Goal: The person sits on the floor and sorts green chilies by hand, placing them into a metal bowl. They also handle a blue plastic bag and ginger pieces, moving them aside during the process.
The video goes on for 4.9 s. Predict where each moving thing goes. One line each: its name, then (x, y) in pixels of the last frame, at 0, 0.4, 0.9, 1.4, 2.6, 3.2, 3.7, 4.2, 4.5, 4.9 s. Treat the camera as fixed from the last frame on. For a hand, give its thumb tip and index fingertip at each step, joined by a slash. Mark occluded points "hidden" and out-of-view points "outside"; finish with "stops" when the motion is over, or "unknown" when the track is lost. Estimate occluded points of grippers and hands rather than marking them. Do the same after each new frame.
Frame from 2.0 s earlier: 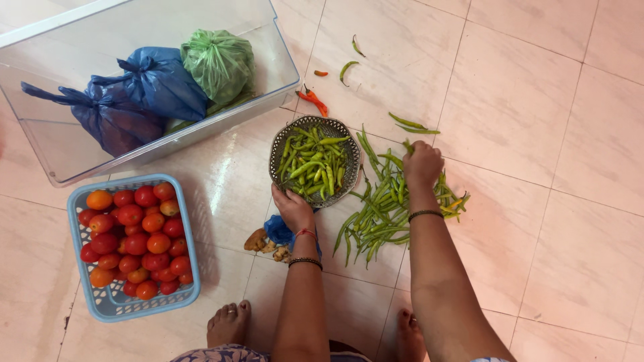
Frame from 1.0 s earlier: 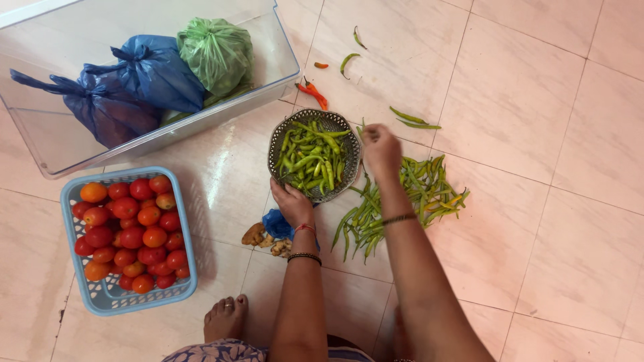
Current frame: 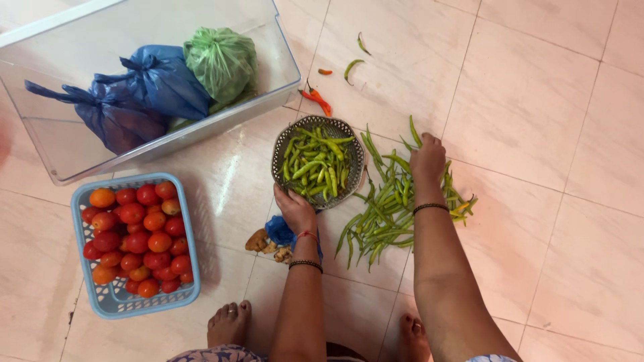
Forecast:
green chili: (415, 132) (417, 130) (323, 157) (323, 157) hidden hidden hidden hidden hidden hidden
thick light green chili: hidden hidden hidden (435, 151) (324, 160) (324, 160) (324, 160) (324, 160) (324, 160) hidden
light green chili: hidden hidden hidden hidden (404, 195) (393, 180) (411, 149) (388, 152) (386, 168) (329, 163)
right hand: (415, 147)/(424, 134) (407, 147)/(413, 143) (414, 169)/(419, 161) (420, 161)/(426, 160) (399, 200)/(410, 202) (392, 194)/(400, 192) (411, 162)/(414, 162) (388, 168)/(401, 158) (387, 176)/(400, 166) (348, 177)/(350, 171)

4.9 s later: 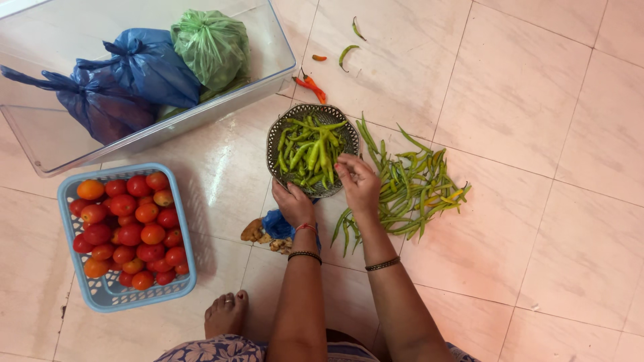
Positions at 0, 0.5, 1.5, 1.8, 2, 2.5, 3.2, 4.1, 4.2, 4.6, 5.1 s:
green chili: hidden hidden hidden hidden (436, 154) (434, 148) (398, 149) hidden hidden hidden hidden
green chili: hidden hidden hidden hidden hidden hidden hidden hidden hidden (416, 164) (435, 157)
right hand: (343, 167)/(344, 160) (394, 173)/(403, 159) (417, 185)/(420, 182) (416, 172)/(425, 168) (410, 159)/(415, 148) (429, 150)/(435, 149) (395, 162)/(396, 156) (366, 164)/(365, 154) (385, 170)/(387, 164) (415, 168)/(418, 159) (422, 157)/(429, 158)

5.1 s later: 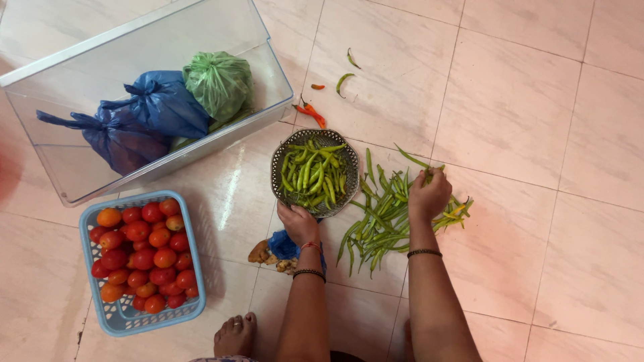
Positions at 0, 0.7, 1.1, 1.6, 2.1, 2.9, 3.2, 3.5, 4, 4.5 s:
right hand: (421, 173)/(428, 174) (370, 171)/(366, 164) (410, 190)/(413, 186) (396, 186)/(405, 180) (415, 180)/(410, 176) (359, 177)/(357, 171) (413, 188)/(418, 179) (432, 186)/(440, 180) (425, 182)/(433, 182) (426, 176)/(427, 169)

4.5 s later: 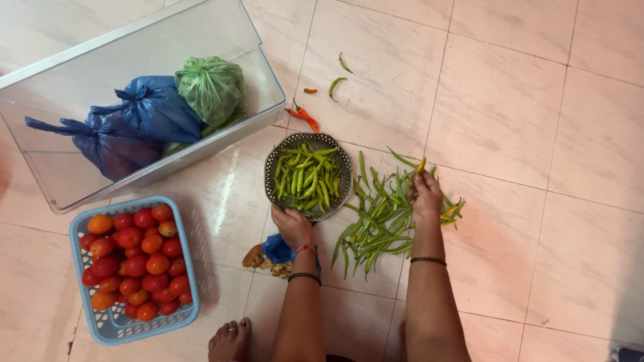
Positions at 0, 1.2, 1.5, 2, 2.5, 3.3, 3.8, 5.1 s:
yellow-orange chili: (421, 166) (324, 179) stops
short green chili: hidden hidden hidden hidden (408, 175) (382, 157) (381, 157) hidden
right hand: (417, 176)/(418, 169) (394, 180)/(393, 173) (412, 192)/(413, 188) (406, 185)/(418, 177) (405, 180)/(415, 180) (405, 176)/(411, 182) (386, 175)/(379, 166) (407, 165)/(406, 155)

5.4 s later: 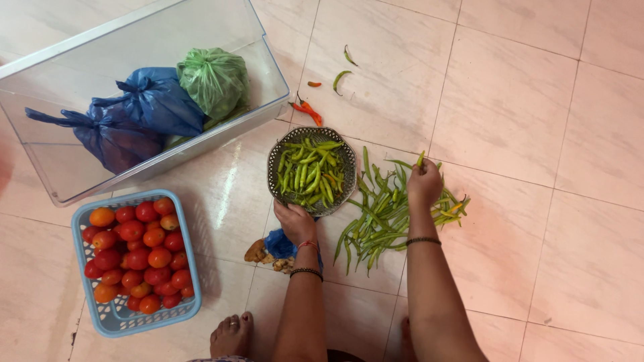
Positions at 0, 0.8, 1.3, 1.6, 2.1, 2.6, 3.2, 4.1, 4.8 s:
slender green chili: hidden hidden (434, 184) (453, 185) (447, 194) (440, 202) hidden hidden hidden
right hand: (414, 166)/(420, 162) (436, 193)/(438, 189) (430, 188)/(438, 179) (461, 180)/(466, 179) (441, 197)/(447, 202) (447, 193)/(446, 193) (380, 183)/(380, 174) (409, 196)/(407, 197) (358, 199)/(365, 200)

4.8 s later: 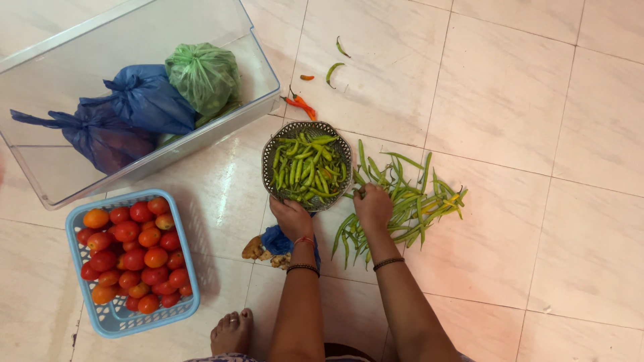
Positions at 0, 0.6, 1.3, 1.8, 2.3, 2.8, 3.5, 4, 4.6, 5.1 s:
curved green chili: (358, 191) (399, 185) (360, 173) hidden hidden hidden hidden hidden hidden hidden
thin green chili: hidden hidden hidden hidden hidden hidden (380, 176) (401, 180) (378, 169) (378, 170)
left hand: (285, 198)/(273, 191) (287, 199)/(273, 193) (288, 199)/(274, 192) (288, 199)/(276, 190) (289, 199)/(276, 191) (289, 198)/(276, 190) (289, 198)/(275, 192) (288, 198)/(274, 192) (363, 174)/(366, 168) (367, 169)/(371, 168)
right hand: (356, 191)/(363, 192) (407, 182)/(401, 181) (376, 168)/(366, 158) (423, 196)/(429, 190) (389, 191)/(399, 195) (406, 188)/(412, 186) (376, 180)/(378, 175) (405, 173)/(406, 172) (391, 170)/(390, 165) (388, 171)/(390, 171)

